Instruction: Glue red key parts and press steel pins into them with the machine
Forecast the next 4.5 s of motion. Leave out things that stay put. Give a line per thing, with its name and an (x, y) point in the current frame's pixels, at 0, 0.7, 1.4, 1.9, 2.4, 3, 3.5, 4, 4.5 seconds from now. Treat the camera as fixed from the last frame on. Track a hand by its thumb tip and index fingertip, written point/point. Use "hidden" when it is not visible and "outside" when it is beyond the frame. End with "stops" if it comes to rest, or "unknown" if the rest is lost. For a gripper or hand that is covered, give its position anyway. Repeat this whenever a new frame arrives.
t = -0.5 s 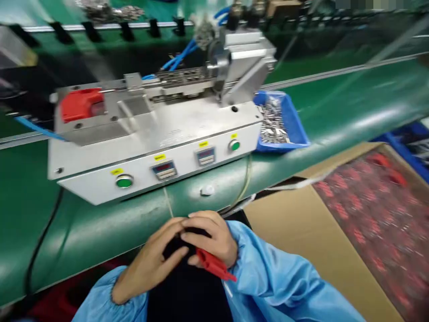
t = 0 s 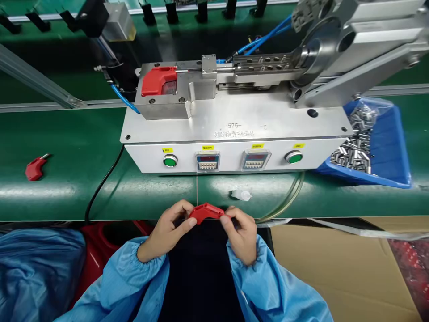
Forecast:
red plastic key part: (206, 212) (201, 202) (200, 203) (201, 201) stops
white glue bottle: (241, 195) (242, 195) (242, 214) (240, 214) (251, 213) (249, 211) stops
left hand: (197, 217)/(195, 219) (202, 203)/(203, 201) (201, 204)/(203, 200) (200, 204)/(202, 201) (205, 207)/(205, 202) stops
right hand: (220, 214)/(221, 223) (236, 198)/(239, 191) (230, 211)/(233, 207) (231, 211)/(233, 207) (240, 209)/(240, 210) (237, 208)/(238, 210) stops

